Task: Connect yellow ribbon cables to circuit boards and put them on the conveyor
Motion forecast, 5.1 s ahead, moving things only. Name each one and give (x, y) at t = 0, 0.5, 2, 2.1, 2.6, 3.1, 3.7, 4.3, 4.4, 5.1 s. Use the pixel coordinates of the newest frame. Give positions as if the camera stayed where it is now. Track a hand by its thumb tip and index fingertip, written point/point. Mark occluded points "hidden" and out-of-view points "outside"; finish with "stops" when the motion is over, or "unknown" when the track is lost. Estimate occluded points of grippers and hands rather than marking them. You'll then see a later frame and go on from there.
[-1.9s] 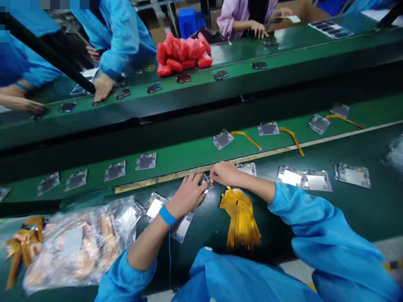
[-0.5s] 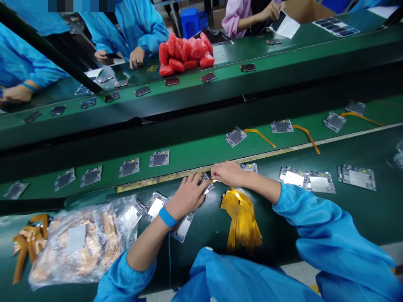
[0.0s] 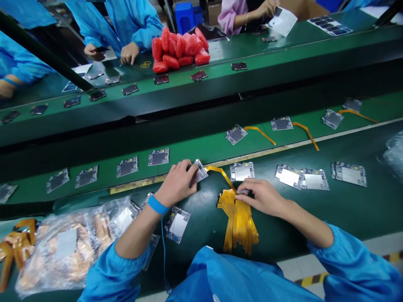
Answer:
grey circuit board: (198, 172) (249, 128) stops
grey circuit board: (159, 157) (165, 155) (193, 183) (193, 183) (192, 181) (192, 181) (192, 182) (191, 181) (190, 181) (187, 180)
yellow ribbon cable: (222, 172) (231, 132) stops
small black pick tool: (244, 193) (245, 201) (212, 171) (211, 171) hidden hidden hidden hidden hidden hidden
left hand: (193, 179)/(197, 169) (167, 160)/(170, 149) (192, 188)/(198, 179) (194, 188)/(197, 181) (195, 188)/(195, 186) (195, 188)/(197, 186) (196, 188)/(202, 181) (196, 189)/(202, 183) (195, 189)/(202, 183) (188, 190)/(195, 177)
right hand: (237, 196)/(238, 195) (241, 204)/(241, 206) (206, 175)/(208, 177) (206, 175)/(207, 176) (203, 172)/(203, 173) (204, 173)/(203, 174) (202, 174)/(202, 175) (198, 171)/(201, 174) (199, 173)/(200, 176) (214, 173)/(217, 169)

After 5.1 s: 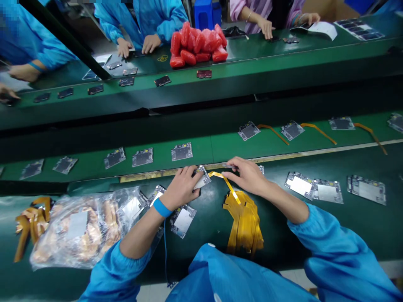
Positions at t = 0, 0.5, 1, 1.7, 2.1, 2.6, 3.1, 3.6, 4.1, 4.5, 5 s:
grey circuit board: (201, 177) (259, 138) stops
grey circuit board: (182, 152) (189, 150) (198, 162) (206, 180) (206, 178) (206, 178) (207, 178) (207, 178) (208, 178) (207, 179) (220, 142)
grey circuit board: (142, 157) (142, 157) (142, 157) (142, 157) (142, 157) (142, 157) (142, 157) (142, 157) (142, 157) (142, 157) (189, 152)
yellow ribbon cable: (225, 179) (286, 130) stops
yellow ribbon cable: hidden hidden hidden (238, 187) (231, 184) (229, 185) (231, 185) (231, 186) (233, 185) (230, 179) (238, 141)
small black pick tool: hidden (262, 201) (258, 205) (232, 174) hidden hidden hidden hidden hidden hidden (259, 198)
left hand: (195, 186)/(203, 174) (187, 157)/(192, 144) (194, 171)/(197, 155) (206, 184)/(210, 173) (205, 186)/(207, 182) (206, 186)/(207, 184) (206, 186)/(208, 184) (207, 187)/(213, 180) (207, 187)/(213, 180) (199, 189)/(205, 179) (193, 154)/(195, 143)
right hand: (223, 172)/(226, 169) (255, 200)/(252, 202) (251, 206)/(254, 209) (225, 176)/(226, 180) (217, 171)/(218, 173) (215, 171)/(215, 173) (214, 172)/(213, 173) (213, 173)/(213, 173) (212, 173)/(212, 174) (223, 165)/(223, 167) (253, 197)/(252, 198)

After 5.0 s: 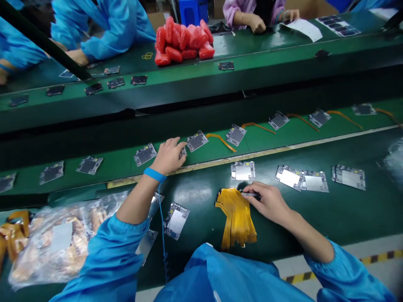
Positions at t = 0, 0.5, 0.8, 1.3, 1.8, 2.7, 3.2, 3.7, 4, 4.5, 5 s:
grey circuit board: (177, 152) (185, 156) (198, 176) (197, 181) (195, 180) (194, 179) (195, 180) (196, 180) (197, 178) (195, 180) (172, 145)
grey circuit board: (145, 154) (145, 154) (145, 154) (145, 154) (145, 154) (145, 154) (145, 154) (145, 154) (145, 154) (145, 154) (189, 147)
yellow ribbon cable: hidden hidden hidden hidden hidden (218, 182) (221, 183) (222, 185) (222, 185) (220, 179) (193, 126)
small black pick tool: (251, 194) (238, 193) (232, 188) (231, 186) (233, 184) hidden hidden hidden hidden hidden (236, 180)
left hand: (184, 154)/(186, 143) (180, 162)/(184, 147) (193, 181)/(197, 167) (195, 187)/(202, 176) (195, 186)/(204, 177) (196, 187)/(199, 181) (196, 186)/(201, 180) (197, 187)/(206, 177) (197, 187)/(206, 177) (193, 184)/(199, 172) (187, 152)/(185, 141)
right hand: (245, 193)/(244, 194) (233, 197)/(233, 191) (229, 191)/(231, 191) (227, 188)/(228, 191) (224, 191)/(226, 188) (209, 171)/(209, 172) (208, 171)/(207, 172) (204, 171)/(207, 173) (206, 173)/(205, 174) (213, 166)/(214, 168) (228, 182)/(229, 181)

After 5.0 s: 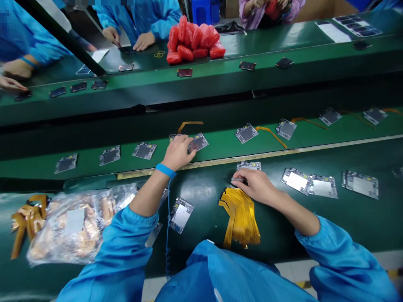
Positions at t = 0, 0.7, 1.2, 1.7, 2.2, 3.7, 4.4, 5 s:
grey circuit board: (198, 143) (207, 164) (206, 175) stops
yellow ribbon cable: hidden hidden hidden (237, 186) (227, 181) stops
small black pick tool: (241, 180) (235, 190) (239, 187) (235, 173) (221, 168) hidden hidden hidden
left hand: (193, 150)/(192, 139) (200, 172)/(205, 159) (203, 181)/(212, 172) (205, 182)/(210, 176) (204, 182)/(208, 176) (205, 182)/(209, 176) (205, 182)/(209, 177) (205, 182)/(214, 174)
right hand: (233, 181)/(234, 181) (231, 193)/(231, 191) (232, 189)/(235, 192) (227, 177)/(231, 182) (218, 170)/(220, 174) (218, 169)/(218, 172) stops

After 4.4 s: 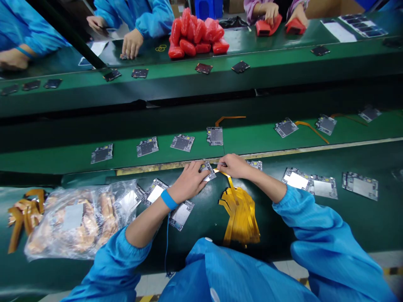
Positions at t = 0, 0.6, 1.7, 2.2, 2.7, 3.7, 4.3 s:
grey circuit board: (207, 172) (207, 171) (205, 172) (206, 172) (207, 140) (235, 137) (235, 137)
grey circuit board: (183, 143) (183, 143) (183, 143) (201, 139) (224, 161) (214, 184) (206, 178)
yellow ribbon cable: (230, 179) (229, 178) (229, 173) (230, 172) (230, 132) (261, 133) (261, 133)
small black pick tool: hidden hidden hidden hidden hidden (235, 191) (233, 173)
left hand: (206, 180)/(209, 174) (206, 180)/(215, 172) (200, 182)/(208, 169) (199, 181)/(207, 169) (200, 148)/(201, 140) (213, 195)/(213, 180) (209, 184)/(214, 176)
right hand: (219, 167)/(219, 171) (218, 168)/(217, 170) (207, 155)/(210, 151) (208, 140)/(209, 134) (230, 161)/(238, 155) (233, 196)/(232, 191) (226, 177)/(229, 180)

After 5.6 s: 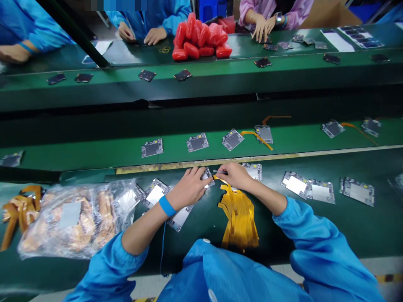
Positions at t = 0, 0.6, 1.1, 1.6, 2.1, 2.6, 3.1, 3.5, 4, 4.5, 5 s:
grey circuit board: (205, 177) (205, 178) (203, 178) (205, 178) (204, 179) (205, 172) (214, 133) stops
grey circuit board: (198, 143) (198, 143) (198, 143) (198, 143) (215, 141) (226, 141) (238, 159) (218, 181) (203, 181) stops
yellow ribbon cable: (228, 185) (228, 186) (226, 188) (228, 186) (227, 181) (230, 175) (238, 133) stops
small black pick tool: (222, 172) hidden hidden hidden hidden hidden hidden hidden (229, 187) (227, 174) (221, 169)
left hand: (204, 187)/(211, 179) (205, 186)/(211, 181) (205, 186)/(214, 180) (204, 186)/(214, 179) (197, 189)/(203, 178) (198, 182)/(204, 173) (218, 163)/(217, 155) (216, 190)/(217, 174) (206, 188)/(210, 178) (204, 184)/(208, 181) (204, 185)/(206, 181)
right hand: (217, 175)/(219, 178) (216, 174)/(216, 177) (214, 175)/(216, 175) (214, 175)/(215, 175) (220, 148)/(219, 143) (228, 140)/(234, 134) (235, 151)/(244, 150) (214, 171)/(220, 169) (226, 192)/(228, 191) (222, 178)/(223, 181) (217, 172)/(218, 176)

